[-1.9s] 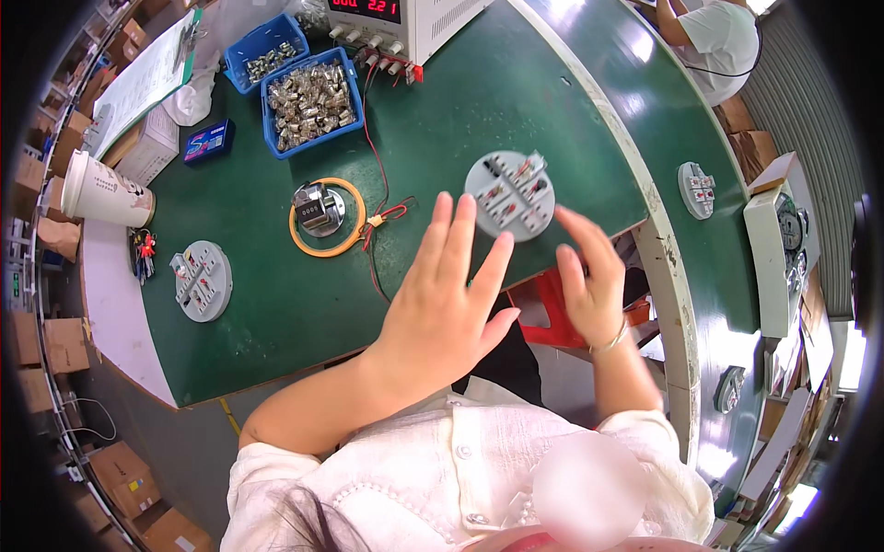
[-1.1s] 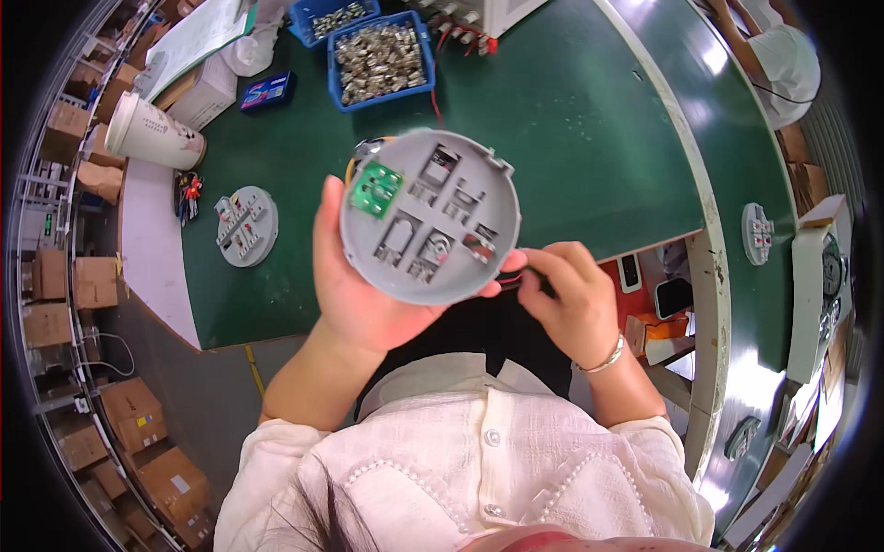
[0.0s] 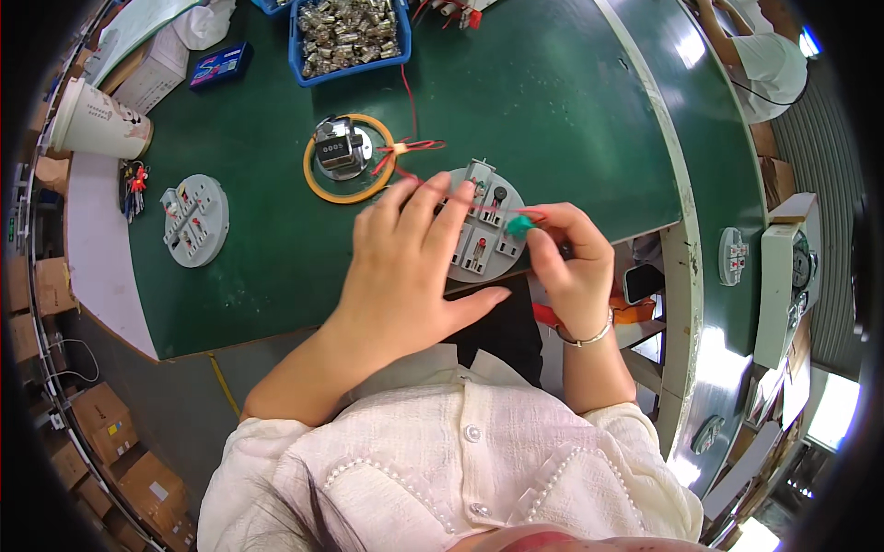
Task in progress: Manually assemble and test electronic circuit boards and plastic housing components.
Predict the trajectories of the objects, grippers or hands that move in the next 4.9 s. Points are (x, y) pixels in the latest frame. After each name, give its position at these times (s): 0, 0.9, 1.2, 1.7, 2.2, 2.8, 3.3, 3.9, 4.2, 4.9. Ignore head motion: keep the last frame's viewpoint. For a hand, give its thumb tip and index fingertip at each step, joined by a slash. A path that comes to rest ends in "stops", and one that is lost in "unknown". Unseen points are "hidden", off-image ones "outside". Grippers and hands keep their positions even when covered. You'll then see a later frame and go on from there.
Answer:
round grey plastic circuit housing: (477, 225) (442, 220) (430, 219) (439, 225) (467, 217) (485, 213) (492, 205) (496, 193) (597, 165) (772, 207)
green test plug with red wire: (519, 225) (475, 217) (484, 217) (487, 270) (531, 220) (542, 235) (532, 242) (457, 260) stops
right hand: (536, 223)/(526, 203) (492, 230)/(483, 205) (491, 239)/(489, 213) (498, 283)/(485, 259) (542, 242)/(537, 215) (549, 247)/(543, 222) (544, 253)/(535, 230) (503, 286)/(495, 231) (590, 227)/(600, 182) (508, 268)/(551, 288)

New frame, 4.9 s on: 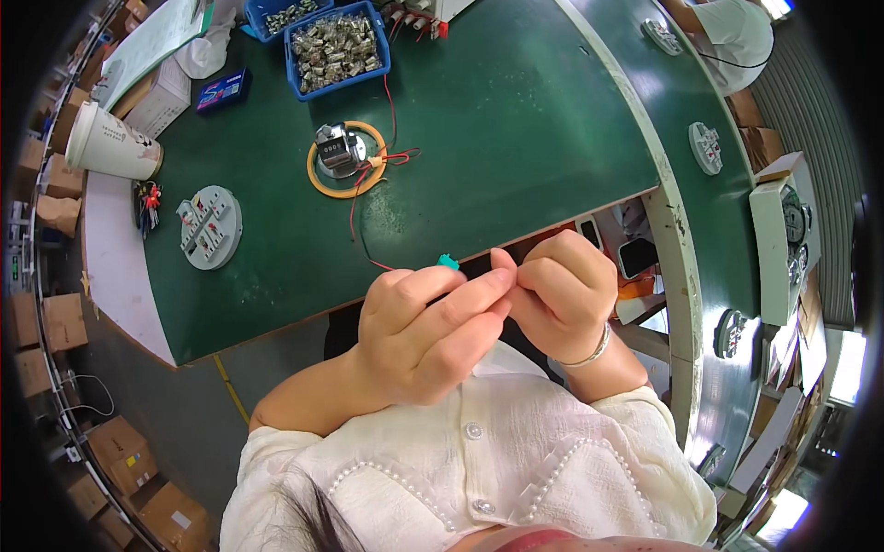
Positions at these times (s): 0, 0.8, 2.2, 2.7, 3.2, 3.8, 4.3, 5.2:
round grey plastic circuit housing: hidden hidden (622, 8) (622, 8) (576, 19) (511, 193) (411, 200) (417, 224)
green test plug with red wire: (447, 262) (447, 262) (447, 262) (447, 262) hidden hidden hidden (528, 184)
left hand: (492, 301)/(494, 312) (487, 301)/(492, 324) (490, 297)/(519, 284) (479, 292)/(505, 279) (473, 277)/(487, 254) (519, 238)/(511, 166) (297, 186)/(427, 150) (386, 282)/(431, 179)
right hand: (490, 268)/(530, 286) (501, 273)/(516, 283) (494, 262)/(523, 281) (488, 250)/(517, 270) (571, 41)/(576, 23) (561, 244)/(557, 204) (481, 273)/(471, 229) (554, 181)/(539, 182)

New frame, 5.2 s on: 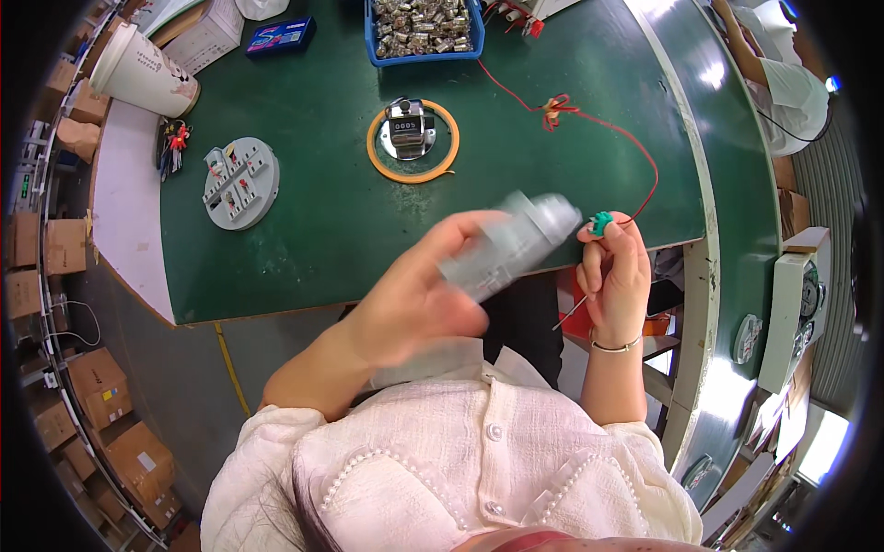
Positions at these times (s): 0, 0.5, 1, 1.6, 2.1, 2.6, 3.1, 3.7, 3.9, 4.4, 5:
round grey plastic circuit housing: (508, 246) (519, 234) (519, 234) (520, 235) (517, 236) (524, 234) (526, 235) (525, 235) (522, 234) (522, 236) (517, 230)
green test plug with red wire: (601, 222) (581, 215) (576, 217) (539, 226) (516, 223) (512, 276) (537, 278) (575, 230) (564, 232) (573, 232) (598, 191)
left hand: (460, 302)/(514, 195) (501, 240)/(483, 149) (434, 181)/(407, 103) (513, 287)/(506, 213) (516, 288)/(505, 210) (506, 290)/(505, 209) (514, 287)/(506, 208) (514, 288)/(508, 213) (513, 287)/(507, 212) (514, 289)/(510, 212) (443, 262)/(440, 232)
right hand: (613, 220)/(598, 217) (588, 215)/(583, 206) (582, 215)/(576, 207) (550, 240)/(550, 218) (532, 239)/(528, 215) (523, 289)/(517, 268) (549, 291)/(548, 270) (584, 244)/(583, 222) (581, 244)/(577, 223) (588, 238)/(587, 217) (625, 215)/(618, 188)

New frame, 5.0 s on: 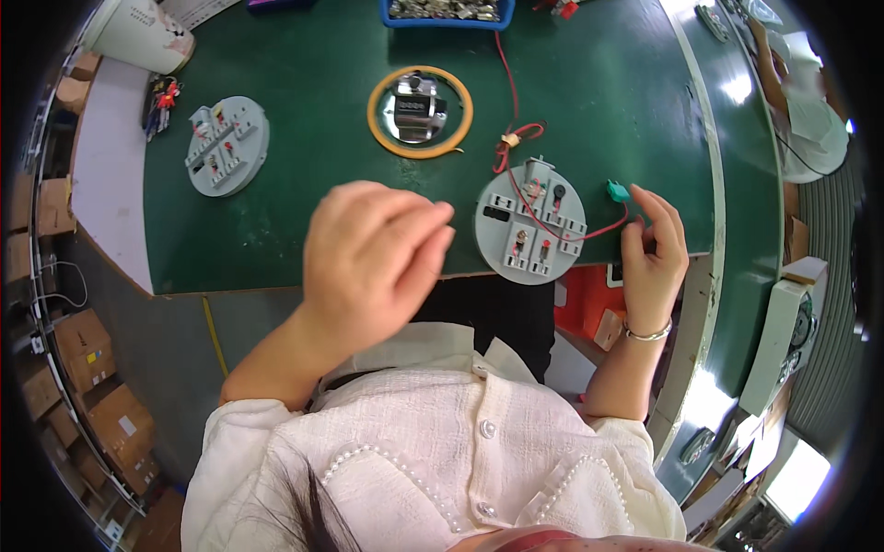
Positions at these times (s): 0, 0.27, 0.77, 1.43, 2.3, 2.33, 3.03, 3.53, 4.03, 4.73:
green test plug with red wire: (617, 192) (617, 192) (617, 192) (593, 223) (581, 226) stops
thin yellow tape roll: (420, 112) (420, 112) (420, 112) (420, 112) (420, 112) (420, 112) (358, 86) (441, 265) (417, 281) (431, 289)
left hand: (446, 248)/(447, 215) (476, 264)/(488, 243) (488, 282)/(509, 261) (494, 285)/(515, 257) (476, 261)/(482, 235) (469, 250)/(473, 223) (403, 137)/(397, 130) (472, 325)/(475, 323) (458, 327)/(469, 304) (436, 321)/(457, 307)
right hand: (638, 218)/(635, 190) (635, 244)/(636, 221) (624, 242)/(627, 225) (601, 241)/(606, 219) (602, 259)/(609, 236) (600, 262)/(607, 242) (563, 316)/(569, 310) (502, 310)/(515, 290) (482, 329)/(504, 301) (499, 353)/(512, 361)

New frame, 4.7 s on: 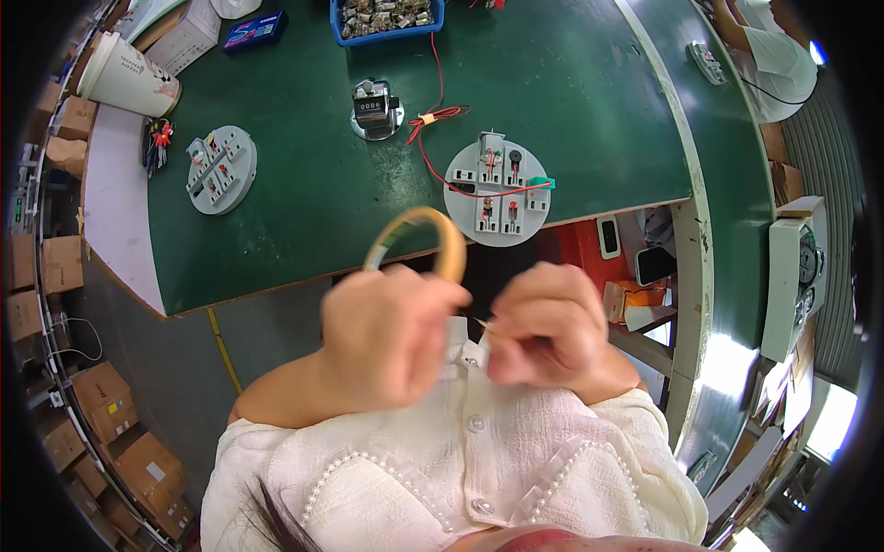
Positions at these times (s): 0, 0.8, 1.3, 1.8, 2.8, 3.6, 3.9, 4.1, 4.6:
round grey plastic circuit housing: (497, 190) (496, 189) (498, 191) (499, 194) (421, 246) (168, 231) stops
round grey plastic circuit housing: (221, 170) (221, 170) (221, 170) (221, 170) (221, 170) (221, 170) (221, 170) (226, 164) (191, 153)
green test plug with red wire: (540, 182) (542, 191) (607, 153) (584, 123) stops
thin yellow tape roll: (414, 259) (372, 123) stops
left hand: (421, 283)/(433, 259) (494, 258)/(512, 224) (495, 249)/(513, 216) (493, 248)/(510, 217) (411, 301)/(408, 264) (190, 248)/(162, 236) (219, 227)/(184, 203) (269, 198)/(239, 155) (303, 200)/(265, 150)
right hand: (485, 309)/(493, 305) (543, 206)/(579, 124) (615, 170)/(642, 115) (539, 206)/(545, 198) (606, 220)/(594, 195) (594, 218)/(582, 201) (596, 220)/(584, 201) (597, 219)/(582, 199) (643, 98)/(633, 78)

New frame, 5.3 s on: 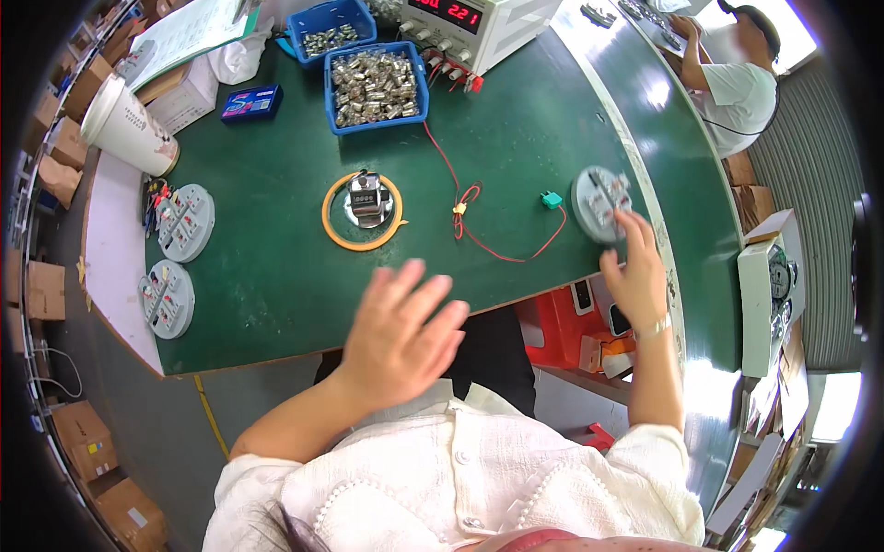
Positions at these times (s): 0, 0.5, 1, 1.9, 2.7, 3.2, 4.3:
round grey plastic circuit housing: (601, 204) (549, 323) (430, 278) (487, 274) stops
green test plug with red wire: (551, 200) (551, 200) (552, 208) (514, 263) (484, 264) (484, 308) (543, 272)
left hand: (453, 335)/(463, 299) (510, 336)/(537, 300) (425, 343)/(410, 261) (482, 326)/(477, 261) (484, 323)/(475, 251) (487, 323)/(486, 256) (485, 323)/(494, 265)
right hand: (615, 248)/(618, 209) (588, 328)/(593, 302) (557, 214)/(548, 192) (524, 274)/(519, 255) (500, 273)/(492, 251) (503, 317)/(493, 298) (551, 281)/(542, 261)

